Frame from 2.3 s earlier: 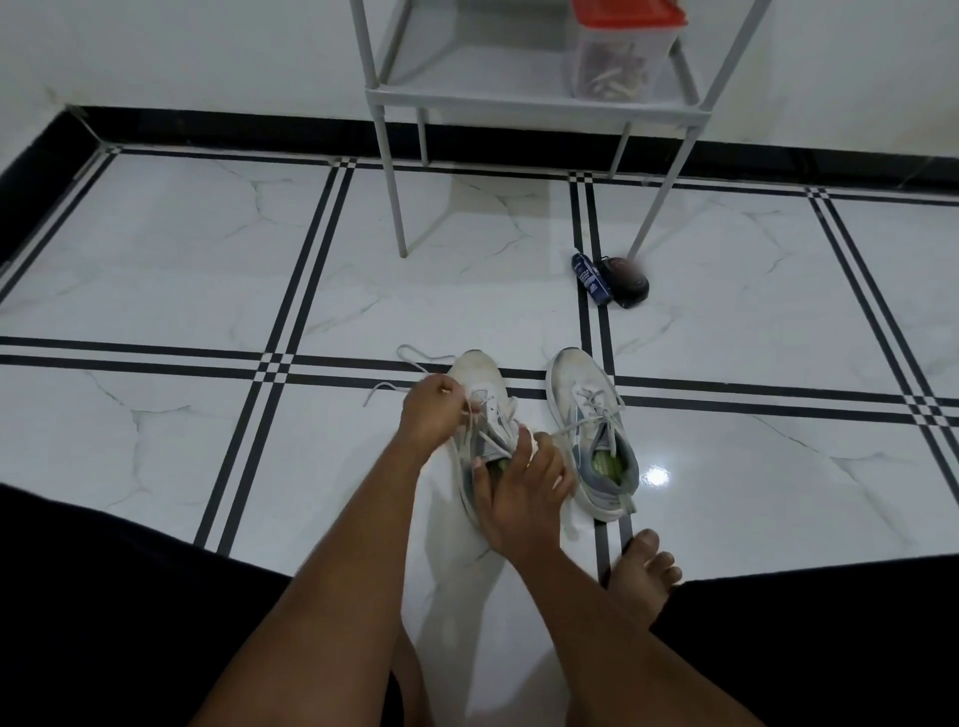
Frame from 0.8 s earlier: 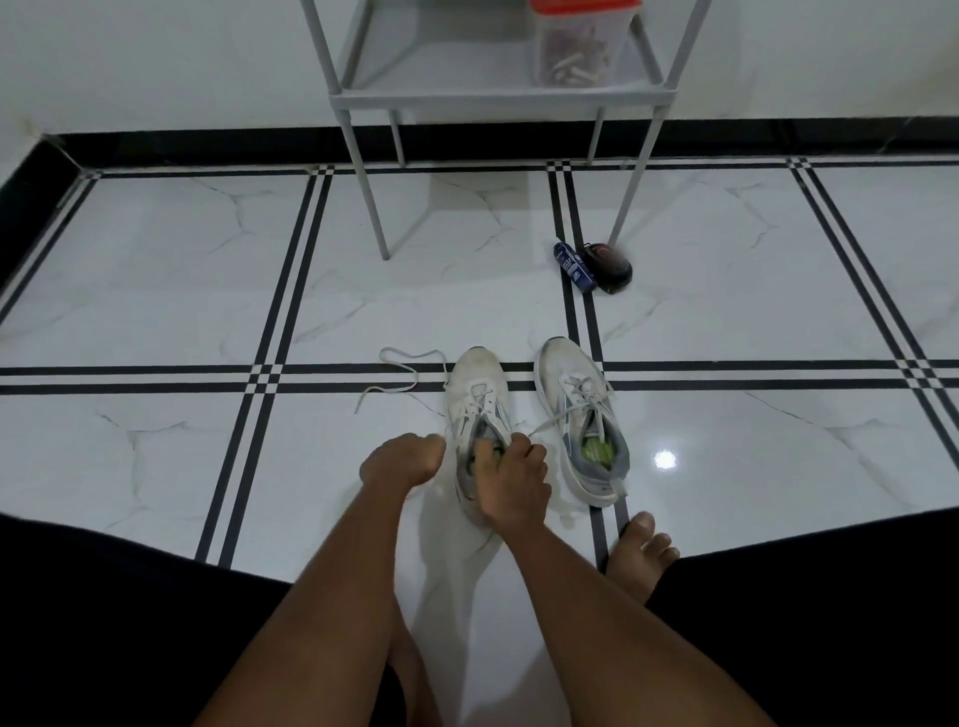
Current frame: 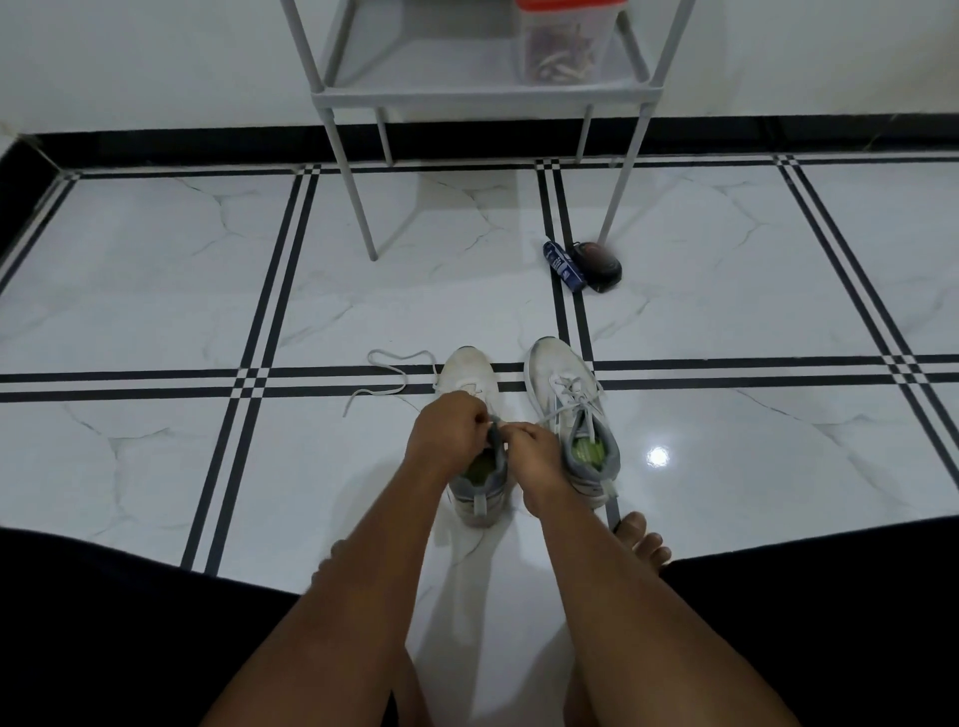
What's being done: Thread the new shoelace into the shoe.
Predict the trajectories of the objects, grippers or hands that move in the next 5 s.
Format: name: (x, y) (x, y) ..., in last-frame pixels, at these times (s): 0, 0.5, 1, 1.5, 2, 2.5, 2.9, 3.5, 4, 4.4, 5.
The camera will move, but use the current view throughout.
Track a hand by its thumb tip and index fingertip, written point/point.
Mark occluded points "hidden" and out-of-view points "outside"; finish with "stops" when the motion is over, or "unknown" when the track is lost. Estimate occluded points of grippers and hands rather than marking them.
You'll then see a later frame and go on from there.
white left sneaker with green insole: (477, 447) (478, 449) (477, 444) (472, 431) (471, 432) (466, 430) (465, 431) (466, 434) stops
white shoelace: (482, 408) (490, 418) (489, 418) (480, 409) (480, 403) (503, 375) (473, 411) (448, 414) (458, 416) (470, 362) (462, 385)
left hand: (483, 419)/(482, 427) (480, 434)/(486, 443) (475, 424)/(473, 398) (467, 427)/(442, 443) (453, 432)/(456, 440) (460, 434)/(455, 431) (465, 435)/(456, 431) (432, 442)/(417, 442) (457, 430)/(439, 449) (466, 303)/(484, 336) (441, 344)/(447, 355)
right hand: (506, 437)/(493, 435) (502, 427)/(491, 438) (498, 431)/(499, 449) (500, 418)/(500, 444) (545, 346)/(541, 378) (544, 310)/(540, 314) (485, 413)/(492, 446) (493, 422)/(498, 441) (491, 424)/(498, 443) (494, 339)/(449, 364) (491, 365)/(473, 376)

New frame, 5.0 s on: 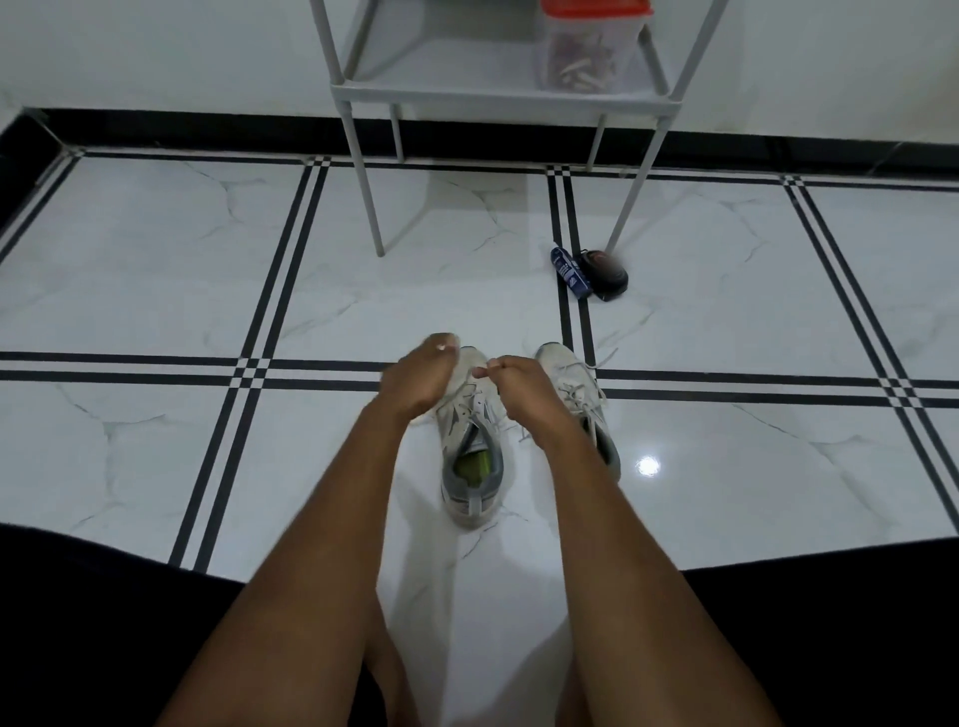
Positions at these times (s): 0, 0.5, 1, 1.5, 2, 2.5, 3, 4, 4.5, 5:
white shoelace: (468, 387) (458, 399) (474, 399) (455, 417) (457, 421) (472, 426) (466, 430) (468, 428) (472, 426) (498, 388)
left hand: (449, 344)/(453, 356) (413, 365)/(405, 390) (474, 393)/(474, 394) (438, 416)/(441, 421) (451, 417)/(451, 426) (461, 423)/(461, 431) (450, 428)/(459, 429) (453, 434)/(465, 429) (456, 419)/(440, 432) (443, 438)/(429, 439)
right hand: (499, 368)/(480, 378) (494, 382)/(487, 385) (477, 381)/(475, 399) (475, 434)/(487, 451) (471, 423)/(482, 447) (493, 424)/(502, 451) (485, 431)/(478, 447) (479, 430)/(474, 437) (483, 420)/(479, 431) (558, 315)/(537, 320)

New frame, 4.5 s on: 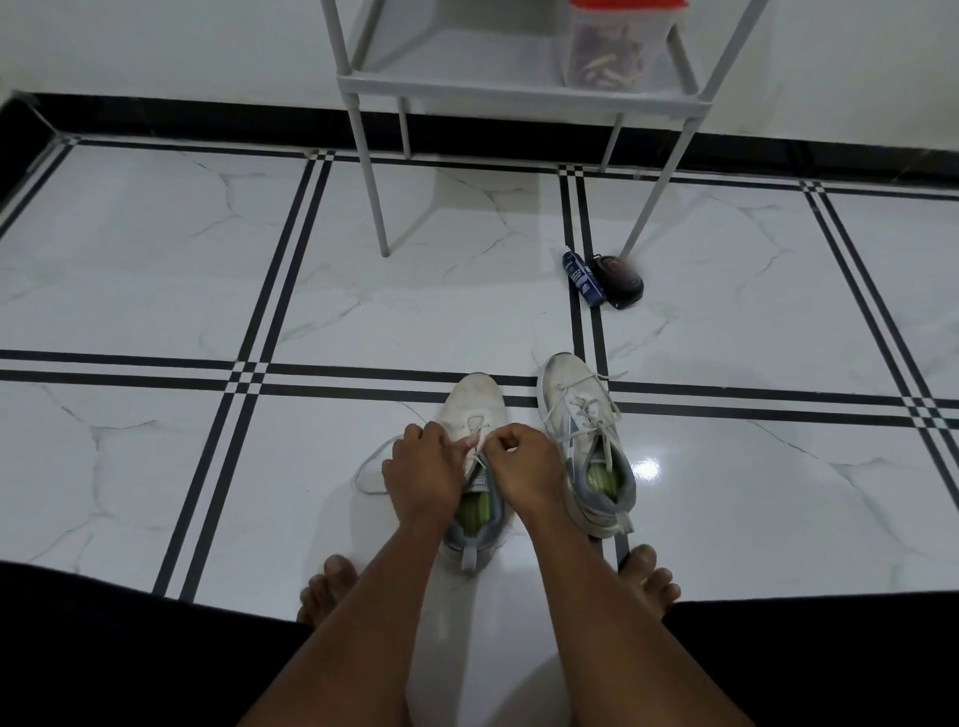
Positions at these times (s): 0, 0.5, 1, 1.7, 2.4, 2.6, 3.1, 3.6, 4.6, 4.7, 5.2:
white shoelace: (479, 442) (509, 405) (478, 433) (474, 431) (478, 436) (477, 426) (494, 385) (485, 383) (502, 442) (496, 446) (483, 452)
left hand: (463, 434)/(445, 447) (448, 453)/(434, 454) (451, 451)/(434, 448) (452, 452)/(434, 450) (452, 452)/(434, 450) (453, 452)/(434, 450) (469, 376)/(490, 418) (442, 362)/(490, 353) (450, 427)/(450, 436) (460, 474)/(457, 473) (480, 474)/(465, 472)
right hand: (491, 437)/(487, 447) (575, 329)/(552, 333) (483, 425)/(480, 438) (484, 426)/(490, 415) (483, 441)/(483, 458) (479, 412)/(485, 424) (489, 291)/(475, 310) (517, 342)/(508, 372) (544, 342)/(534, 349) (523, 366)/(518, 374) (498, 457)/(490, 464)

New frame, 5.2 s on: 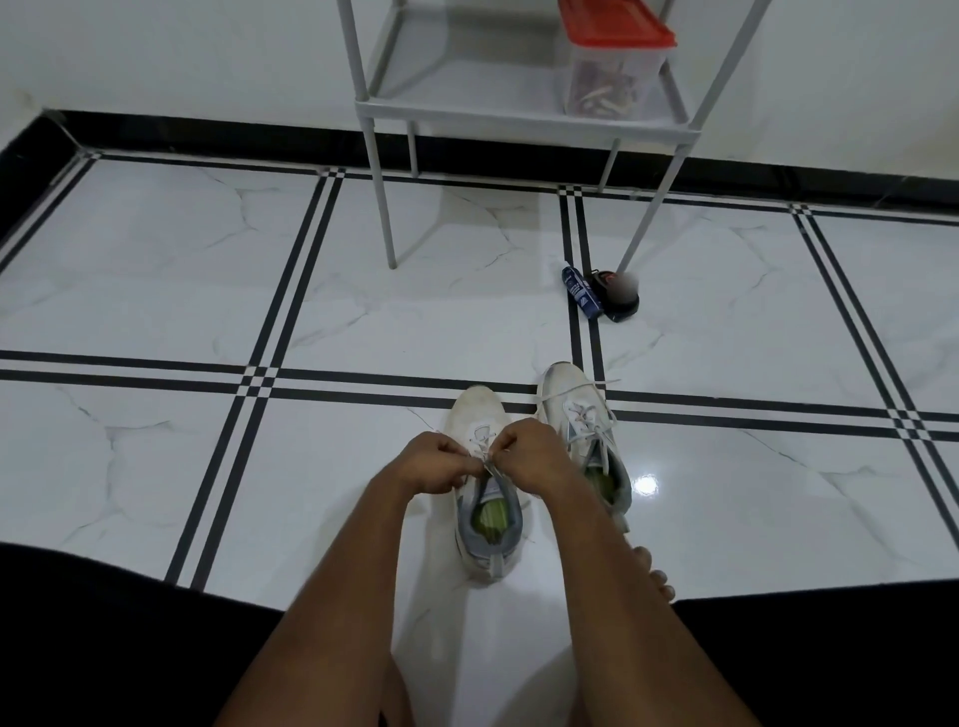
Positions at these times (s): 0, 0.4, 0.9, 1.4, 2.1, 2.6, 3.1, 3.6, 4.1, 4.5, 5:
white left sneaker with green insole: (485, 484) (485, 487) (482, 493) (480, 495) (475, 493) (478, 492) (478, 488) (460, 486) (478, 482) stops
white shoelace: (485, 454) (482, 455) (479, 463) (477, 465) (478, 462) (485, 460) (480, 455) (447, 448) (442, 436) (472, 447) (457, 442)
left hand: (482, 474)/(467, 473) (469, 475)/(464, 473) (466, 476)/(467, 476) (464, 490)/(463, 477) (461, 484)/(462, 471) (466, 476)/(472, 467) (467, 466)/(472, 468) (397, 363)/(398, 371) (391, 384)/(394, 390) (443, 424)/(453, 414) (422, 444)/(404, 418)
right hand: (500, 458)/(492, 466) (484, 468)/(490, 470) (492, 473)/(490, 480) (491, 481)/(481, 485) (485, 476)/(483, 490) (493, 475)/(486, 487) (487, 474)/(476, 471) (455, 484)/(517, 455) (475, 472)/(524, 464) (475, 472)/(522, 467) (500, 453)/(524, 459)

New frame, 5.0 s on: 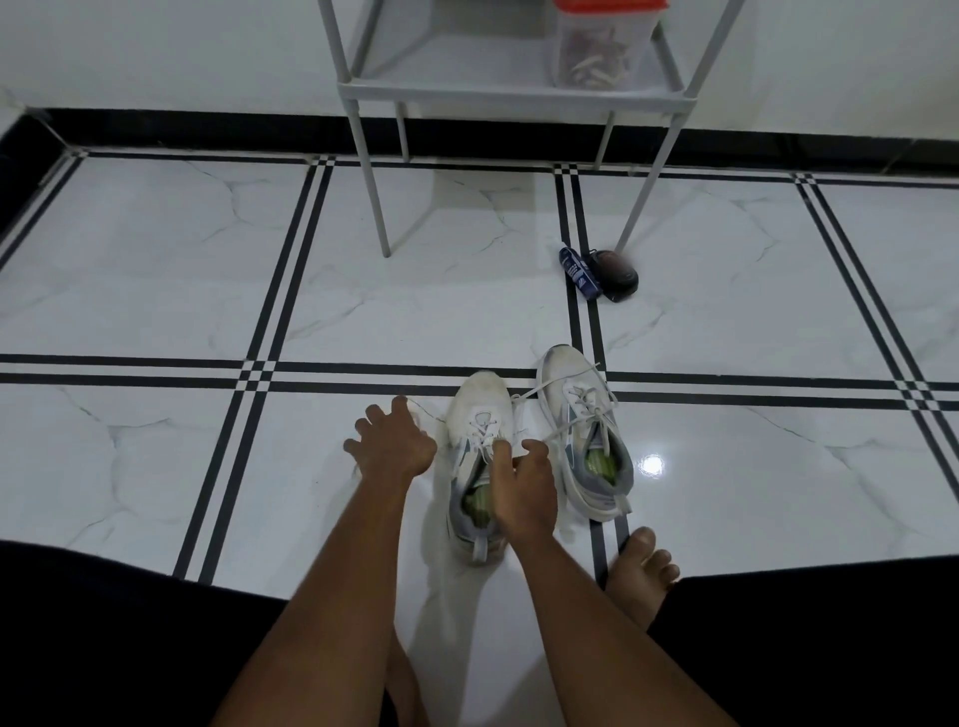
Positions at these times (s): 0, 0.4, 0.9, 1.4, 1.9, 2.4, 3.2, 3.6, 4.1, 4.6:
white shoelace: (457, 429) (462, 440) (452, 423) (458, 417) (474, 415) (485, 421) (490, 435) (498, 439) (500, 435) (497, 429)
left hand: (422, 433)/(403, 407) (463, 444)/(456, 447) (470, 385)/(458, 414) (396, 377)/(404, 377) (458, 404)/(466, 418) (486, 404)/(500, 413) (483, 439)/(483, 440) (492, 451)/(491, 458) (497, 444)/(492, 454) (476, 441)/(481, 438)
right hand: (499, 439)/(525, 444) (458, 485)/(509, 450) (477, 461)/(514, 426) (489, 431)/(497, 445) (493, 414)/(494, 418) (493, 407)/(501, 415) (509, 453)/(504, 464) (525, 465)/(513, 473) (512, 449)/(507, 450) (515, 448)/(502, 456)

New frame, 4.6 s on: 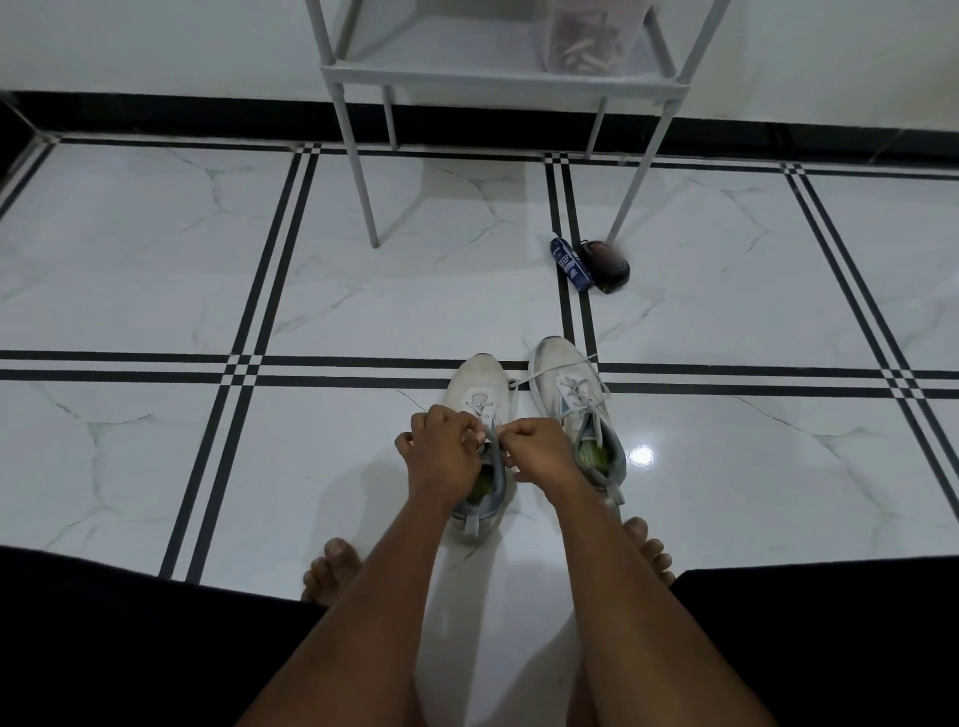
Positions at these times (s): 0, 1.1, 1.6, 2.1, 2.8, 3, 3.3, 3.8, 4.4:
white shoelace: (490, 421) (480, 419) (479, 419) (484, 395) (487, 394) (493, 381) (495, 364) (489, 389) (511, 381)
left hand: (468, 434)/(474, 431) (462, 429)/(448, 429) (454, 432)/(450, 432) (455, 436)/(451, 433) (457, 434)/(447, 434) (453, 425)/(442, 431) (412, 311)/(474, 330) (480, 353)/(470, 352) (508, 385)/(496, 368)
right hand: (508, 440)/(495, 448) (493, 431)/(506, 452) (484, 426)/(511, 448) (500, 365)/(525, 395) (484, 357)/(487, 371) (486, 312)/(476, 335) (501, 314)/(485, 334) (502, 399)/(500, 414) (543, 319)/(520, 337)

